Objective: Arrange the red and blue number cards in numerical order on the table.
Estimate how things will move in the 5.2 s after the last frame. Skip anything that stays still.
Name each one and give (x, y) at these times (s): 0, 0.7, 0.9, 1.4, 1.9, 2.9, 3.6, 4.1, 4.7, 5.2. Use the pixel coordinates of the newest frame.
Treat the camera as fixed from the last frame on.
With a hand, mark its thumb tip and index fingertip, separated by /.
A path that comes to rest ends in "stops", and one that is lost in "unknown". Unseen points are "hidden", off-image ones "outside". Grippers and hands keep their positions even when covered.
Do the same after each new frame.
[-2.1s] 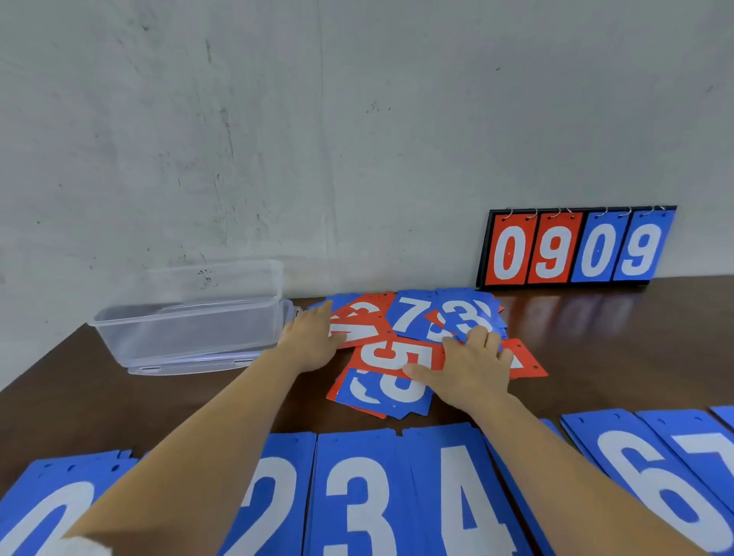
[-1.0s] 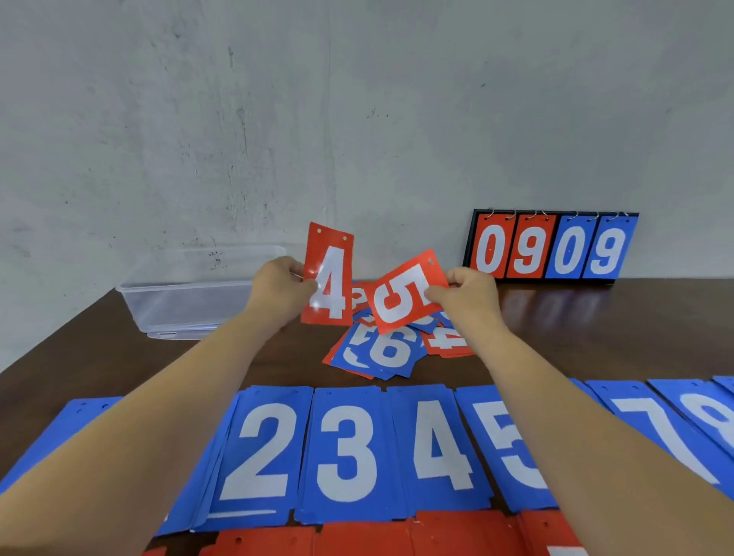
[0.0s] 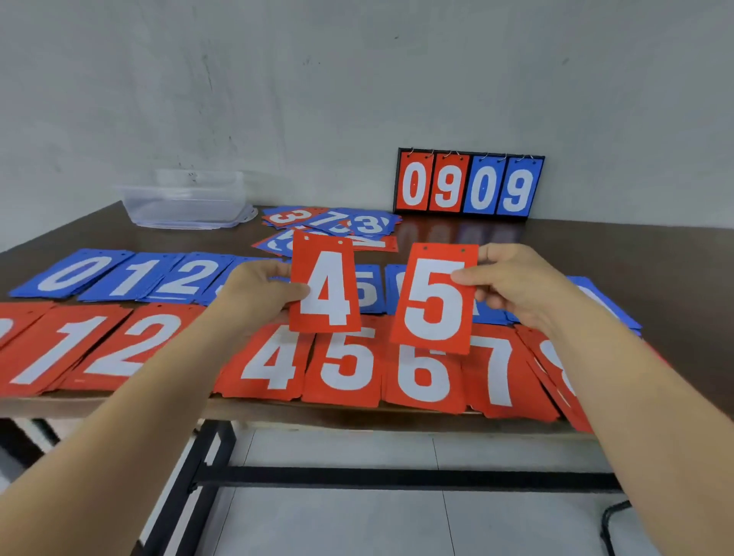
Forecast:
red number 4 card: (325, 283) (281, 348) (283, 354) (294, 357) stops
red number 5 card: (436, 297) (351, 353) (349, 358) (349, 351) stops
blue number 6 card: (302, 242) (302, 242) (302, 242) (302, 242) (302, 242) (302, 242) (287, 242) (284, 238) (277, 245) (267, 222)
left hand: (307, 288)/(306, 276) (244, 344)/(232, 325) (242, 349)/(232, 348) (254, 319)/(252, 302) (278, 261)/(277, 246) (287, 241)/(292, 233) (284, 243)/(268, 234) (276, 238)/(264, 233) (265, 238)/(257, 233) (246, 218)/(247, 218)
right hand: (452, 276)/(455, 269) (365, 328)/(377, 308) (362, 334)/(382, 309) (364, 306)/(372, 298) (374, 261)/(380, 268) (315, 233)/(317, 222) (318, 236)/(353, 220) (333, 232)/(338, 222) (350, 234)/(377, 219) (379, 204)/(379, 209)

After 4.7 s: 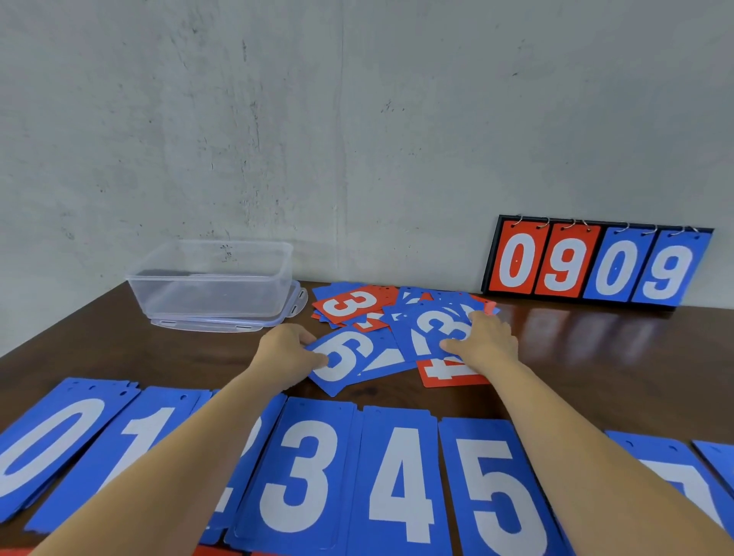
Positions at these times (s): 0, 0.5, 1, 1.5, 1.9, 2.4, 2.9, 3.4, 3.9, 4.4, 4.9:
blue number 6 card: (341, 357) (333, 335) (274, 337) (193, 403) (170, 444) (313, 462) (614, 501) (588, 500) (558, 472) stops
blue number 3 card: (452, 326) (463, 306) (438, 302) (318, 447) (305, 468) (306, 478) stops
blue number 0 card: hidden (449, 329) (449, 329) (449, 329) (449, 329) (449, 329) (449, 329) (449, 329) (449, 329) (454, 321) (463, 316)
left hand: (327, 355)/(313, 341) (305, 336)/(307, 341) (235, 356)/(237, 354) (144, 437)/(156, 411) (114, 484)/(119, 458) (249, 504)/(250, 475) (352, 467)/(341, 438) (362, 454)/(350, 426) (332, 368)/(326, 356) (313, 354)/(309, 342) (364, 361)/(333, 323)
right hand: (440, 338)/(473, 312) (490, 304)/(489, 311) (466, 316)/(472, 312) (337, 460)/(354, 424) (331, 478)/(349, 459) (348, 505)/(351, 502) (667, 517)/(713, 541) (615, 496)/(663, 512) (476, 347)/(503, 350) (439, 340)/(486, 312) (475, 326)/(485, 320)

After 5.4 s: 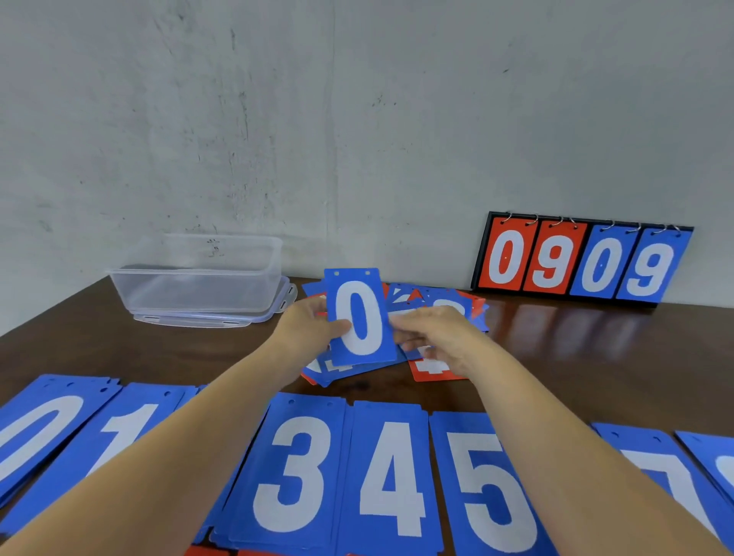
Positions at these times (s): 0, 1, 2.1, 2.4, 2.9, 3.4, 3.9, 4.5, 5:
blue number 0 card: (358, 316) (333, 323) (111, 360) (40, 367) (85, 407) (85, 391) stops
blue number 8 card: (450, 306) (458, 302) (444, 384) (349, 412) (303, 437) (452, 484) outside outside outside
left hand: (349, 319)/(346, 309) (328, 328)/(322, 319) (37, 412)/(44, 400) outside outside (125, 434)/(122, 383) (333, 417)/(312, 376) (449, 431)/(412, 379) (452, 431)/(411, 380)
right hand: (391, 319)/(395, 329) (461, 320)/(479, 314) (482, 402)/(477, 390) (392, 442)/(389, 426) (334, 476)/(341, 474) (485, 538)/(491, 533) outside outside outside

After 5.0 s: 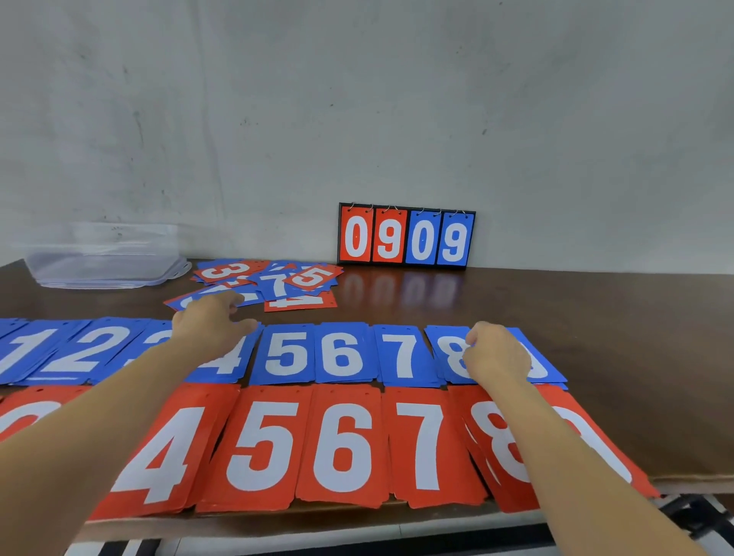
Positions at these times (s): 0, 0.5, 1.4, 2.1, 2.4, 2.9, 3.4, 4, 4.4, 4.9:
blue number 8 card: (454, 353) (469, 360) stops
red number 5 card: (312, 276) (312, 276) (308, 284) (338, 295) (334, 292) (265, 276) (234, 282) (251, 284) (250, 280) (236, 278)
blue number 7 card: hidden hidden (295, 263) (295, 263) (295, 263) (295, 263) (304, 275) (332, 292) (328, 289) (319, 269)
left hand: (256, 317)/(238, 295) (220, 314)/(209, 296) (229, 295)/(232, 279) (234, 296)/(236, 282) (246, 296)/(246, 283) (257, 272)/(257, 272) (225, 275)/(219, 275) (238, 277)/(232, 275) (238, 272)/(232, 270) (223, 271)/(218, 268)
right hand: (480, 353)/(473, 351) (385, 305)/(384, 312) (287, 294)/(303, 281) (315, 297)/(348, 278) (315, 296)/(343, 278) (258, 280)/(277, 257) (301, 283)/(316, 275) (320, 296)/(353, 285) (318, 298)/(340, 286) (328, 268)/(330, 269)

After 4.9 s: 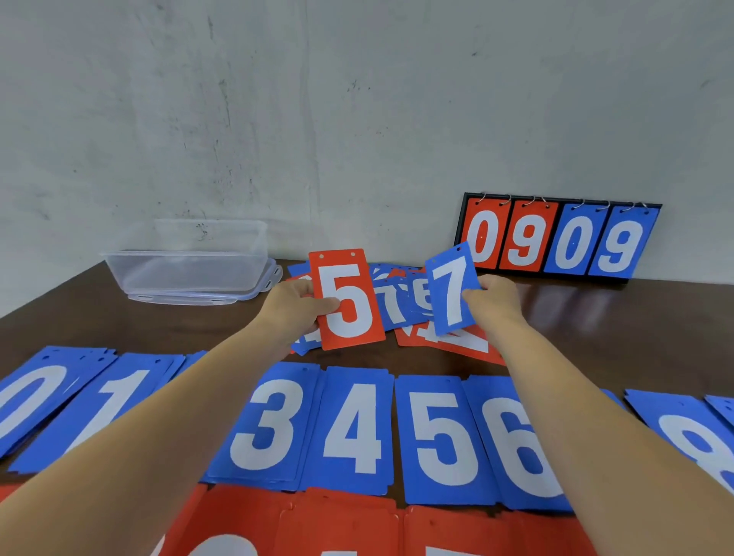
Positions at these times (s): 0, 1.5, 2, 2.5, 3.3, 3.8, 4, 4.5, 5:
red number 5 card: (345, 298) outside outside outside outside stops
blue number 7 card: (452, 289) (625, 411) (611, 432) (588, 435) (597, 436) stops
blue number 6 card: (419, 293) (419, 293) (419, 293) (419, 293) (419, 293) (428, 294) (419, 297) (362, 319) (360, 319)
left hand: (340, 298)/(329, 290) outside/(412, 491) outside/(401, 542) outside/(421, 501) (379, 366)/(364, 337) (344, 320)/(333, 303) (345, 324)/(335, 310) (359, 315)/(326, 306) (360, 324)/(338, 297)
right hand: (468, 289)/(467, 289) (689, 456)/(704, 441) (672, 462)/(719, 479) (647, 447)/(674, 455) (497, 342)/(510, 353) (421, 302)/(448, 284) (404, 315)/(424, 287) (395, 303)/(393, 287) (367, 320)/(382, 286)

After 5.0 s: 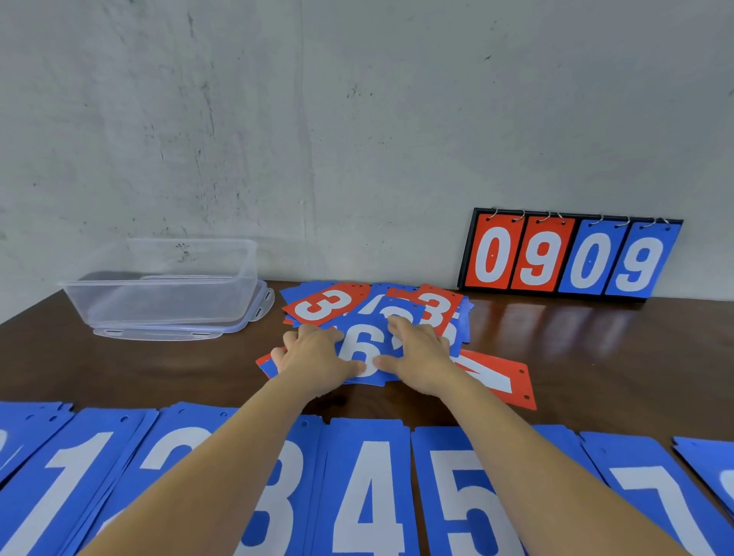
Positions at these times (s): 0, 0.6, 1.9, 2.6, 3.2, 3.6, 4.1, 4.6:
blue number 6 card: (362, 349) (361, 348) (342, 300) (372, 388) outside (604, 516) (591, 534) (590, 535)
blue number 7 card: (390, 344) (389, 341) (393, 301) (610, 366) outside (702, 504) (696, 530) outside
left hand: (366, 359)/(339, 326) (366, 360)/(335, 332) (328, 305)/(329, 308) (356, 407)/(355, 403) outside/(528, 554) (586, 517)/(562, 507) (569, 516)/(512, 503) (500, 525)/(438, 493)
right hand: (372, 354)/(388, 312) (377, 358)/(400, 315) (405, 309)/(408, 317) (647, 389)/(638, 384) outside outside (726, 528)/outside (705, 508)/(717, 531)

